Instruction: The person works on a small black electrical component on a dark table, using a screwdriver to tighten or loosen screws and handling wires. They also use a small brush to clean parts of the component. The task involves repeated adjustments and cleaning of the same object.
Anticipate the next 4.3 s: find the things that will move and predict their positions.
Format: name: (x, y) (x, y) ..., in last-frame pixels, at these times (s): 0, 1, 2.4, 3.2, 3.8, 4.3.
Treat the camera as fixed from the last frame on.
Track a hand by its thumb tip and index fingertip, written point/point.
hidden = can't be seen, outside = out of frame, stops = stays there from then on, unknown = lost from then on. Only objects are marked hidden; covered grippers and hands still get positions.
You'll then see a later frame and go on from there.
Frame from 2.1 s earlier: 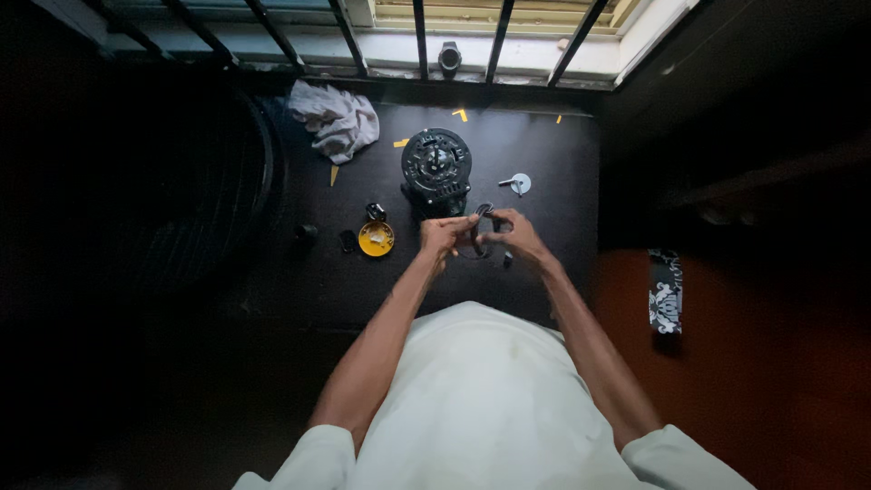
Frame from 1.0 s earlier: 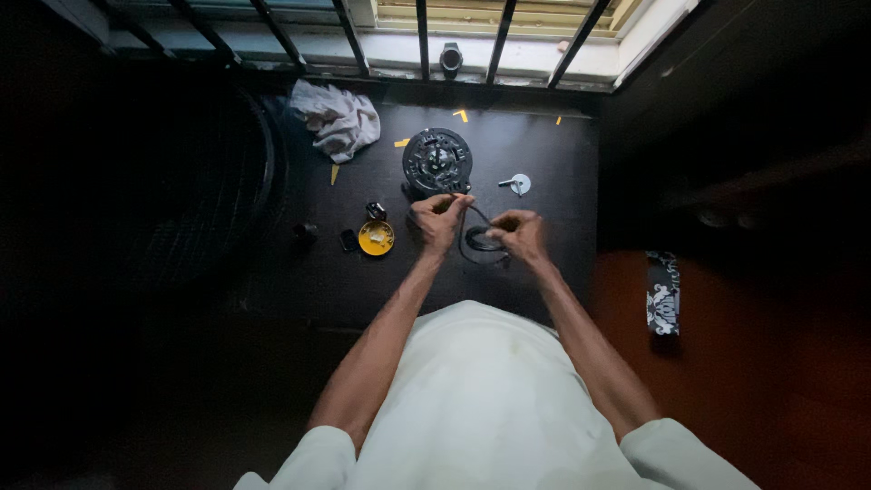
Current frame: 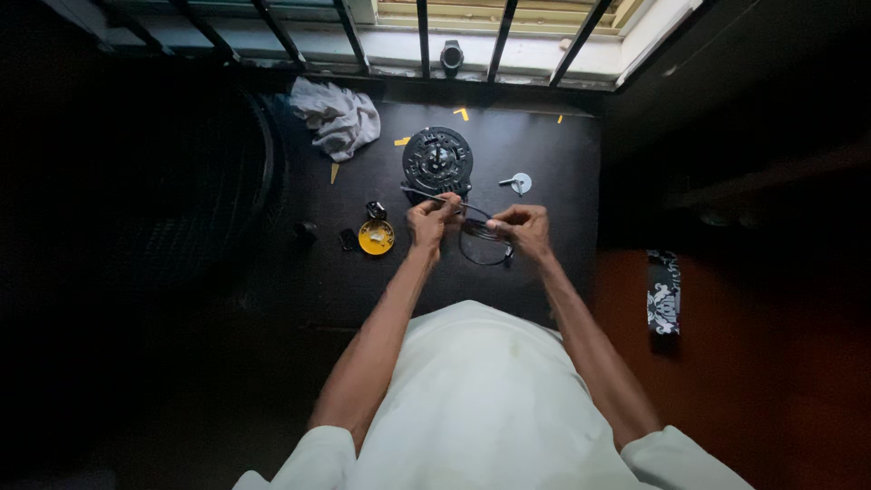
coiled black power cable: (483, 231) (476, 228) (502, 231) (517, 237) stops
open black electrical plug: (376, 210) (376, 210) (376, 210) (383, 207) (385, 198) (461, 206)
left hand: (457, 198)/(456, 199) (465, 202)/(465, 198) (452, 216)/(449, 210) (386, 201)/(370, 202) (389, 204)/(388, 199) (465, 210)/(464, 198)
right hand: (489, 221)/(494, 220) (483, 233)/(490, 228) (513, 220)/(528, 197) (451, 221)/(445, 212) (442, 207)/(438, 200) (484, 215)/(479, 211)

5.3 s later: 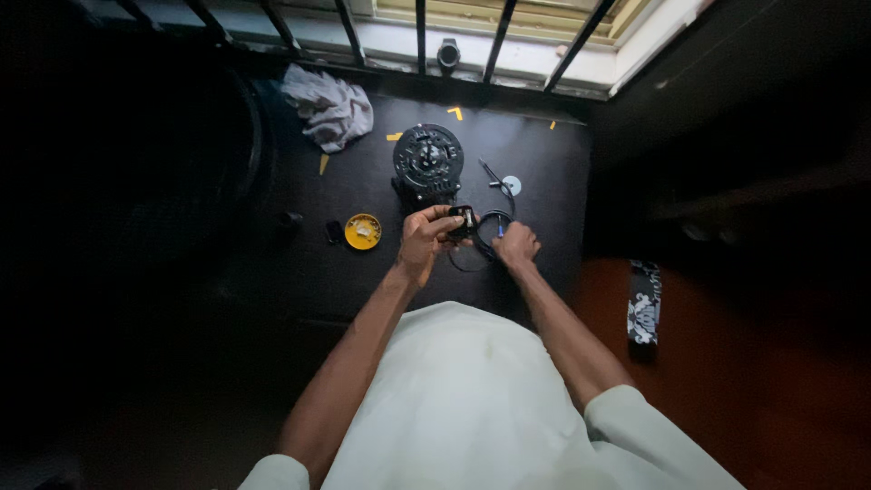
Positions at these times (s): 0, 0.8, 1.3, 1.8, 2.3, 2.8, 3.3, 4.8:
open black electrical plug: (463, 222) (455, 219) (443, 212) (447, 214) (448, 215) (450, 220) stops
blue and clear tester screwdriver: (501, 234) (520, 189) (501, 209) stops
left hand: (457, 217)/(461, 215) (448, 216)/(454, 210) (425, 201)/(450, 193) (433, 206)/(453, 196) (437, 207)/(454, 197) (447, 213)/(457, 202) (445, 214)/(456, 209) (443, 215)/(458, 212)
right hand: (495, 241)/(510, 236) (518, 188)/(516, 189) (494, 208)/(494, 203) (497, 203)/(496, 201) (496, 204)/(498, 205) (495, 214)/(510, 199) (502, 205)/(508, 194) (500, 203)/(513, 187)

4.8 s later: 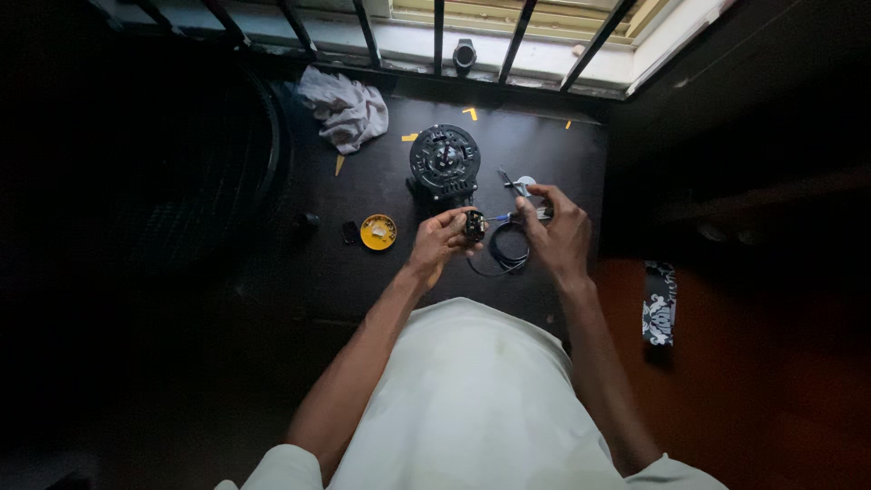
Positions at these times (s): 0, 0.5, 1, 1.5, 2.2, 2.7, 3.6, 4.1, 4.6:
right hand: (520, 203)/(533, 187) (512, 209)/(537, 178) (525, 216)/(536, 171) (519, 214)/(538, 168) (517, 208)/(531, 182) (509, 213)/(522, 186) (511, 211)/(523, 185) (511, 223)/(521, 177) (516, 215)/(528, 175)

